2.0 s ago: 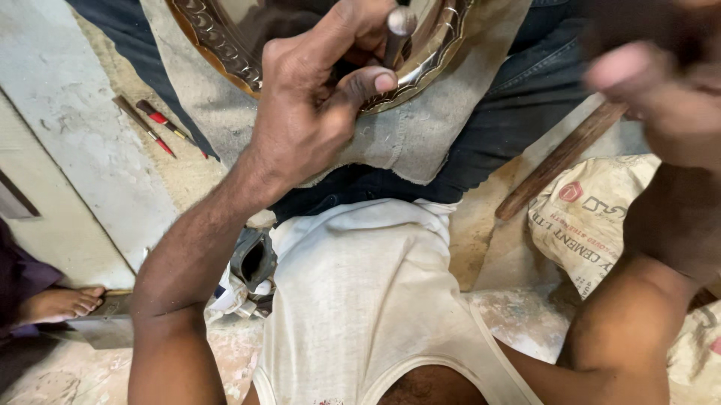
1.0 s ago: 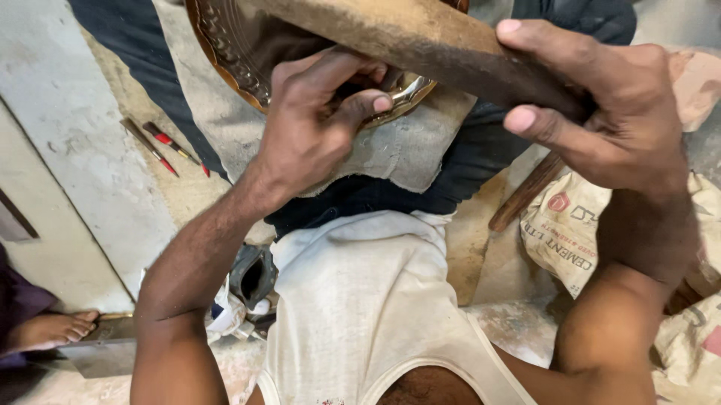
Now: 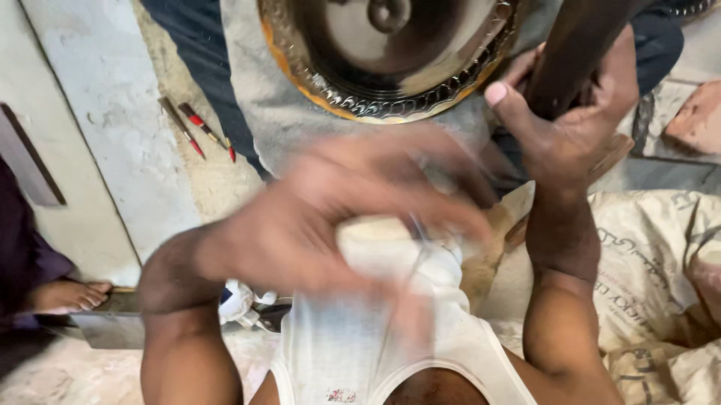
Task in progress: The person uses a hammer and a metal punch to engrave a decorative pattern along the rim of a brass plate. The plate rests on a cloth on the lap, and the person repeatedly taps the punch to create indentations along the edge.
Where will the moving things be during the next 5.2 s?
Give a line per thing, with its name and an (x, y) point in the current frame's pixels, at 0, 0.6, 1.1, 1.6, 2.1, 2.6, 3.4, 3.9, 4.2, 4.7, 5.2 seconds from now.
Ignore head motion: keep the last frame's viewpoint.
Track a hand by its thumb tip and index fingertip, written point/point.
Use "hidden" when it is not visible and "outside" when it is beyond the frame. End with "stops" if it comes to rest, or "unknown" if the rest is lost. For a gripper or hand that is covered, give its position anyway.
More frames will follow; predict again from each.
wooden mallet stick: (580, 39) (544, 74) (489, 73) (527, 75) (495, 64) (575, 75) (634, 73) (473, 61) (587, 60) (482, 61) (544, 68)
metal punch: hidden (407, 80) (403, 81) (400, 75) (403, 74) (409, 74) (431, 77) (414, 85) (425, 70) (418, 81) (427, 75)
engraved brass plate: (389, 25) (366, 25) (355, 25) (360, 21) (361, 22) (369, 32) (376, 33) stops
left hand: (407, 300)/(459, 231) (389, 107)/(416, 58) (378, 106)/(406, 57) (390, 107)/(411, 55) (392, 102)/(403, 57) (396, 99)/(410, 59) (411, 103)/(441, 55) (409, 104)/(417, 65) (410, 102)/(426, 47) (410, 102)/(413, 73) (417, 97)/(430, 51)
right hand: (500, 86)/(563, 40) (520, 141)/(582, 86) (520, 153)/(551, 95) (522, 132)/(588, 48) (510, 146)/(560, 69) (524, 135)/(602, 59) (584, 135)/(665, 61) (573, 129)/(662, 58) (552, 125)/(619, 52) (529, 153)/(564, 79) (553, 143)/(597, 74)

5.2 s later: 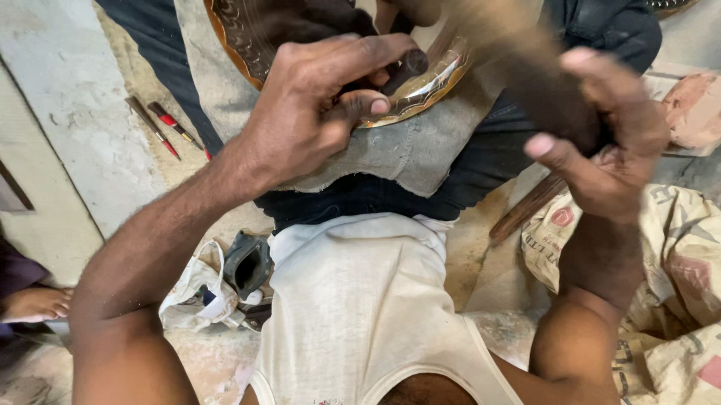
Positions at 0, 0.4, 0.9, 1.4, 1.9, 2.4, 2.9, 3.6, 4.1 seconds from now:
wooden mallet stick: (524, 62) (490, 61) (623, 51) (570, 55) (482, 51) (567, 60) (684, 49) (507, 51) (577, 62)
metal punch: (403, 72) (405, 73) (404, 63) (400, 61) (396, 69) (410, 65) (428, 68) (413, 70) (416, 60)
left hand: (394, 95)/(406, 47) (398, 103)/(412, 58) (399, 96)/(406, 49) (395, 91)/(405, 44) (393, 93)/(398, 43) (401, 94)/(414, 47) (411, 99)/(430, 42) (413, 90)/(419, 52) (412, 89)/(420, 41)
right hand: (533, 139)/(576, 69) (522, 148)/(556, 82) (575, 118)/(653, 24) (548, 109)/(599, 22) (555, 108)/(624, 21) (528, 143)/(549, 66) (583, 123)/(638, 36) (556, 132)/(568, 45) (568, 117)/(614, 39)

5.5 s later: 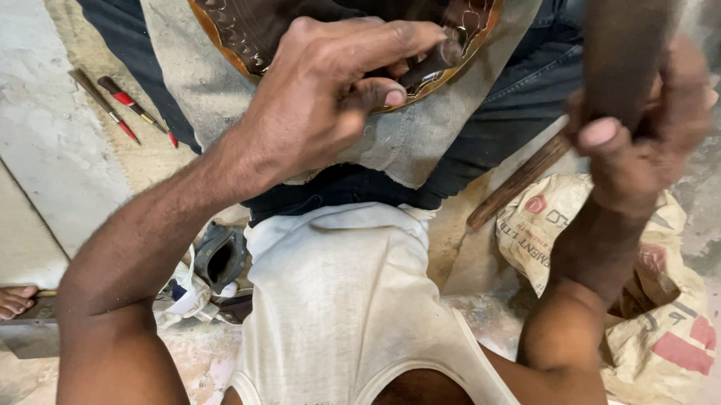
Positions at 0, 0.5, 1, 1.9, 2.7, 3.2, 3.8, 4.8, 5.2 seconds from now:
wooden mallet stick: (625, 51) (627, 61) (597, 36) (534, 83) (446, 84) (488, 94) (469, 89) (554, 72) (582, 81)
metal punch: (430, 65) hidden hidden (373, 80) (374, 56) (384, 58) (387, 61) (398, 56) (401, 57)
engraved brass plate: (344, 11) (350, 11) (350, 11) (356, 28) (352, 6) (358, 9) (358, 11) (362, 17) (367, 19)
left hand: (397, 86)/(429, 37) (248, 45)/outside (137, 14)/outside (342, 94)/(381, 62) (346, 72)/(372, 38) (345, 67)/(392, 31) (344, 68)/(398, 31) (361, 71)/(408, 28) (361, 68)/(411, 26)
right hand: (561, 132)/(604, 64) (556, 158)/(588, 86) (494, 112)/(535, 81) (459, 182)/(477, 139) (468, 194)/(471, 167) (451, 200)/(458, 182) (464, 202)/(464, 175) (489, 185)/(489, 168) (491, 193)/(489, 167)

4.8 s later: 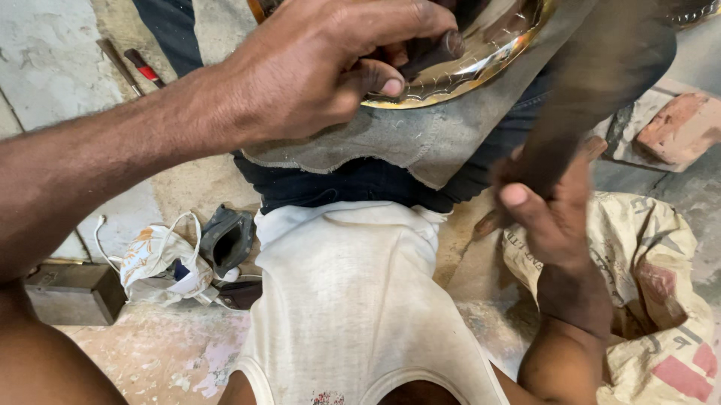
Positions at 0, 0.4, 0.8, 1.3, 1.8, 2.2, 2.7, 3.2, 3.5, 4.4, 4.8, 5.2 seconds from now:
wooden mallet stick: (586, 84) (613, 95) (558, 95) (584, 88) (542, 99) (621, 86) (615, 76) (489, 58) (596, 64) (559, 70) (667, 81) (501, 46)
metal punch: (431, 54) (435, 55) (438, 57) (440, 63) (434, 89) (428, 52) (419, 43) (412, 43) (417, 37) (421, 48) (437, 58) (426, 61)
left hand: (392, 66)/(447, 26) (392, 63)/(450, 24) (389, 66)/(452, 27) (373, 67)/(450, 34) (390, 87)/(450, 64) (396, 72)/(446, 25) (401, 74)/(430, 19) (399, 68)/(417, 22) (398, 71)/(412, 18) (401, 73)/(417, 31) (406, 80)/(448, 33) (417, 82)/(441, 31)
right hand: (508, 192)/(508, 175) (508, 201)/(507, 174) (497, 201)/(494, 179) (483, 206)/(485, 182) (477, 215)/(476, 192) (552, 186)/(553, 157) (542, 176)/(541, 151) (526, 173)/(523, 147) (519, 175)/(530, 148) (513, 173)/(521, 151) (548, 109)/(633, 63) (526, 113)/(553, 113)

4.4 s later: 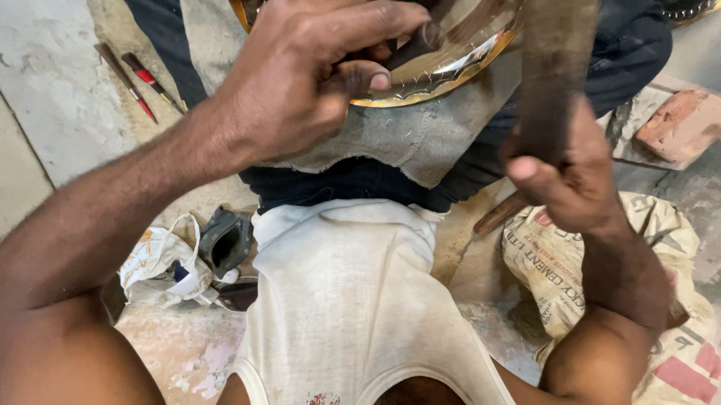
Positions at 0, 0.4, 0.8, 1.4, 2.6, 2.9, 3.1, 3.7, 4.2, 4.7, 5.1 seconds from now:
wooden mallet stick: (554, 68) (663, 77) (497, 45) (511, 58) (651, 54) (542, 42) (527, 41) (618, 56) (692, 93) (529, 42) (629, 54)
metal punch: (412, 47) (429, 57) (417, 60) (422, 48) (429, 39) (429, 38) (428, 39) (432, 40) (449, 51) (437, 48) (441, 40)
left hand: (393, 72)/(407, 30) (398, 80)/(439, 31) (409, 81)/(431, 30) (413, 71)/(432, 29) (412, 75)/(434, 19) (408, 71)/(428, 17) (409, 71)/(427, 21) (413, 72)/(430, 20) (417, 77)/(453, 30) (420, 77)/(440, 19) (424, 74)/(447, 4)
right hand: (510, 172)/(517, 149) (543, 107)/(628, 60) (523, 112)/(550, 111) (536, 101)/(562, 95) (582, 95)/(627, 70) (564, 101)/(584, 74) (573, 96)/(597, 73) (555, 94)/(599, 57) (586, 102)/(639, 66) (574, 96)/(616, 58) (564, 104)/(601, 64)

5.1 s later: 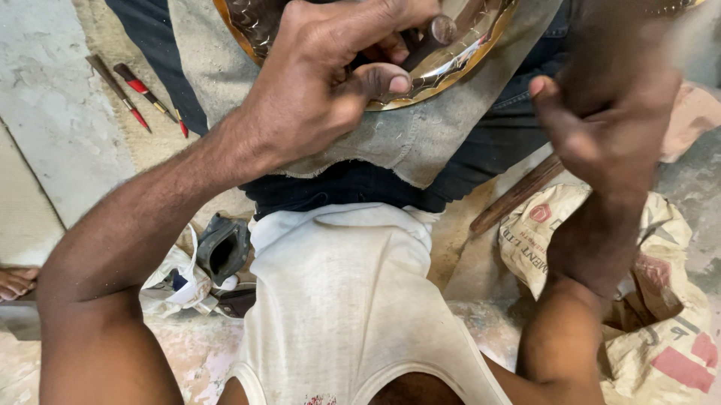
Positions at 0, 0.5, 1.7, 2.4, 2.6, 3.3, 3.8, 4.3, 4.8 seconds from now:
wooden mallet stick: (614, 51) (519, 37) (657, 69) (523, 48) (511, 52) (640, 51) (536, 54) (575, 47) outside
metal punch: (428, 44) (426, 49) (440, 72) (424, 56) (421, 57) (424, 35) (423, 41) (428, 41) (327, 8)
engraved brass plate: (365, 11) (366, 8) (370, 13) (363, 7) (361, 6) (363, 7) (362, 6) outside outside
left hand: (414, 77)/(432, 9) (412, 80)/(426, 30) (410, 84)/(441, 44) (406, 76)/(434, 19) (404, 75)/(431, 19) (404, 71)/(428, 11) (409, 67)/(432, 11) (411, 71)/(436, 16) (339, 36)/outside
right hand: (553, 101)/(587, 62) (566, 91)/(583, 70) (543, 117)/(570, 99) (579, 126)/(616, 66) (582, 125)/(616, 62) (571, 123)/(588, 59) (579, 105)/(657, 8) (566, 121)/(616, 44) (507, 8)/outside

